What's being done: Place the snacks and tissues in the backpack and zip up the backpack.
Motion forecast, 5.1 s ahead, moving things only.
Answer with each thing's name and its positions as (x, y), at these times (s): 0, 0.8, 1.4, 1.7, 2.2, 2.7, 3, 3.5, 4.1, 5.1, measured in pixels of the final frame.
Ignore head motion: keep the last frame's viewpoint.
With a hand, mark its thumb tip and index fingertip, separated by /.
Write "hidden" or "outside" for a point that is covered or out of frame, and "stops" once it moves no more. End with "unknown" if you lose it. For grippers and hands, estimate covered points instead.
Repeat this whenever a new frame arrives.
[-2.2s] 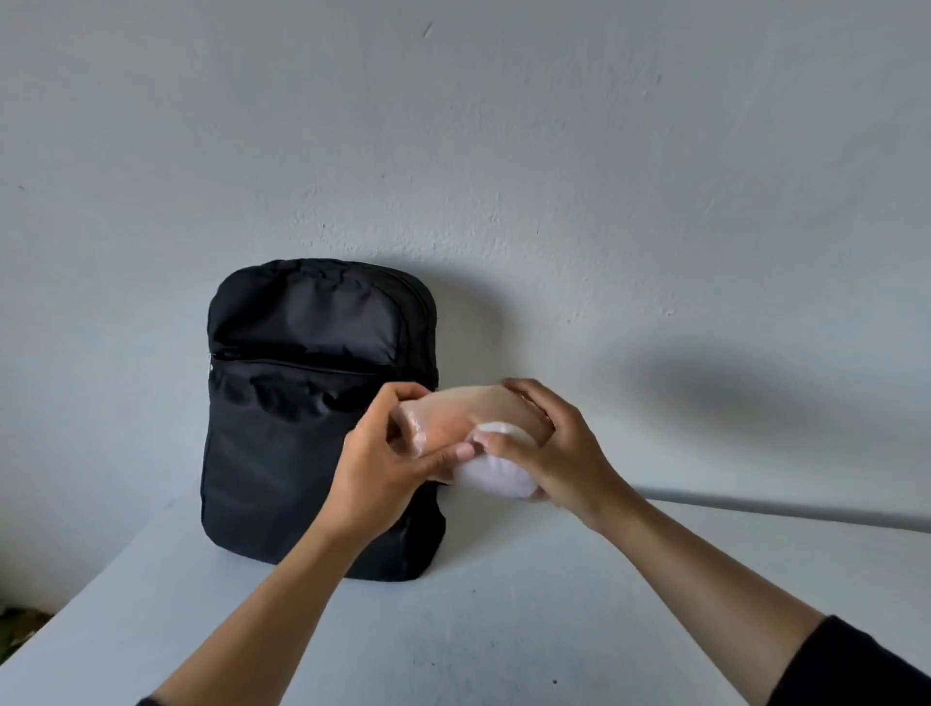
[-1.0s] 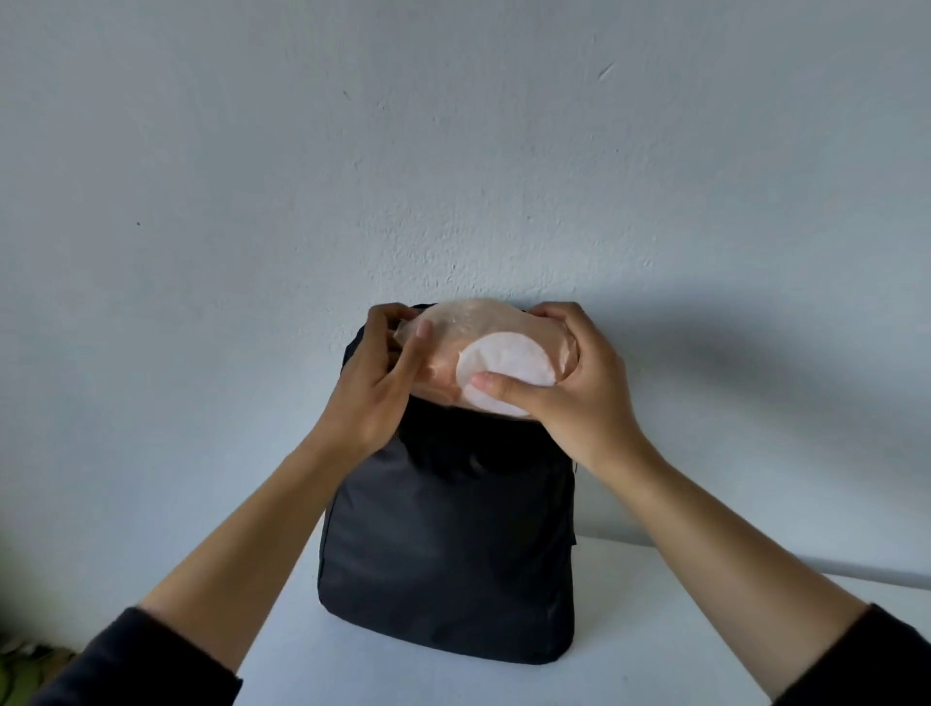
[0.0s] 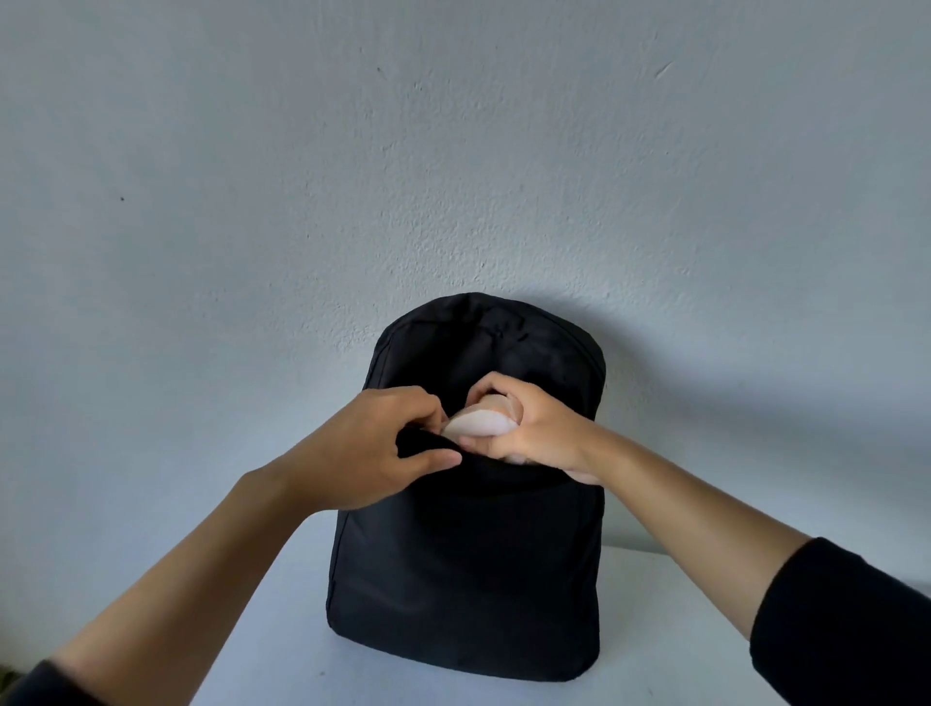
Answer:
translucent plastic packet with white and orange contents: (483, 424) (499, 439) (483, 430) (475, 428) (500, 422) (504, 419) (474, 416) hidden hidden hidden
black backpack: (468, 492) (476, 501) (476, 501) (473, 498) (480, 501) (479, 496) (473, 501) (480, 515) (484, 497) (488, 493)
left hand: (460, 460)/(436, 448) (519, 457)/(506, 404) (453, 478)/(441, 396) (379, 493)/(362, 489) (381, 516)/(389, 537) (394, 521)/(369, 553) (392, 492)/(341, 515) (569, 489)/(539, 469) (582, 476)/(566, 447) (614, 445)/(585, 467)
right hand: (460, 449)/(465, 414) (503, 463)/(502, 412) (516, 523)/(508, 471) (492, 476)/(499, 473) (383, 496)/(393, 434) (407, 505)/(446, 492) (491, 447)/(497, 440) (566, 492)/(572, 486) (599, 458)/(603, 459) (581, 546)/(622, 548)

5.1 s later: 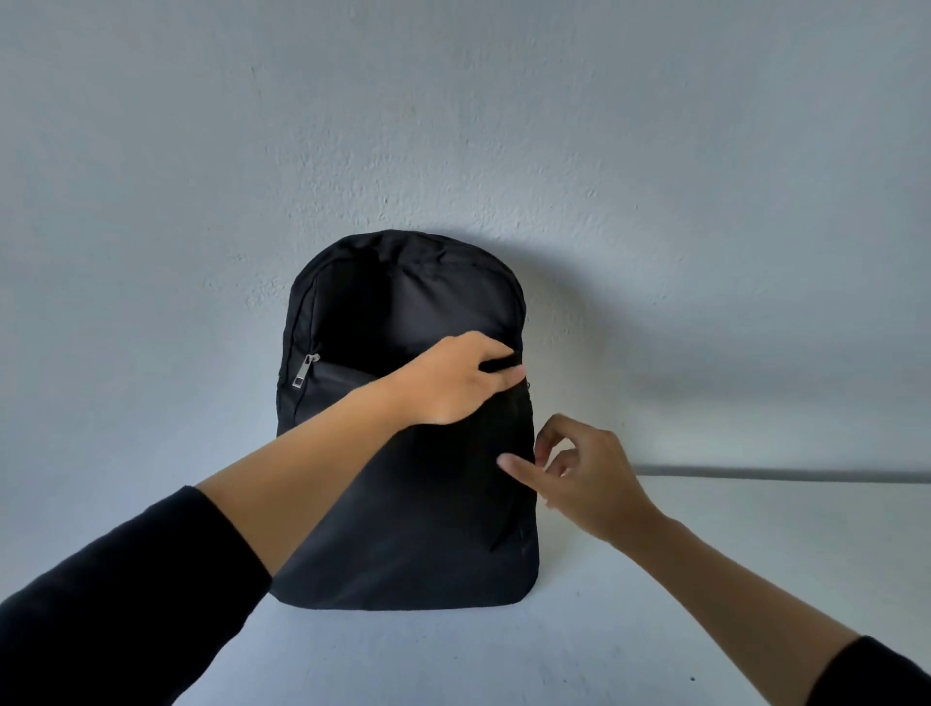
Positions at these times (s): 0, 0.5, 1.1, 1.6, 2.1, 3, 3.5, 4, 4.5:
left hand: (523, 369)/(498, 394) (513, 378)/(483, 374) (300, 359)/(295, 351) (281, 345)/(293, 367) (279, 349)/(280, 374) (288, 342)/(282, 381) (284, 352)/(268, 372) (389, 359)/(389, 357) (350, 343)/(336, 329)
right hand: (496, 468)/(538, 466) (491, 461)/(538, 464) (335, 367)/(343, 344) (283, 368)/(292, 364) (305, 345)/(320, 353) (297, 354)/(313, 371) (408, 343)/(420, 363) (442, 335)/(459, 359) (527, 355)/(533, 363)

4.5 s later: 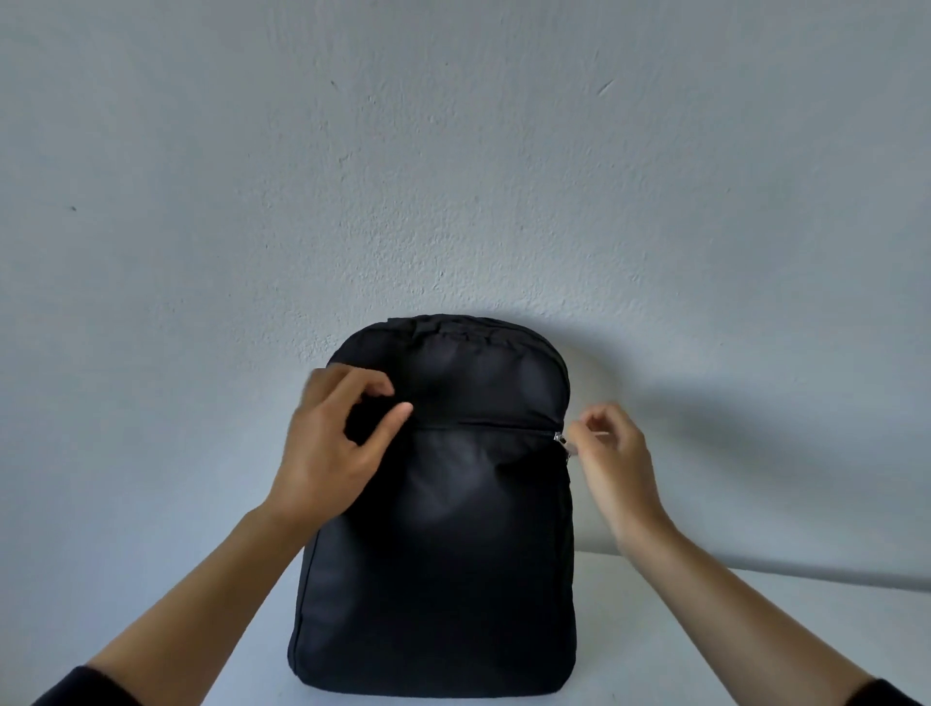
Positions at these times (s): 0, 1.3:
black backpack: (442, 505) (480, 506)
left hand: (404, 409)/(393, 396) (368, 479)/(371, 455)
right hand: (571, 432)/(577, 441) (578, 468)/(601, 428)

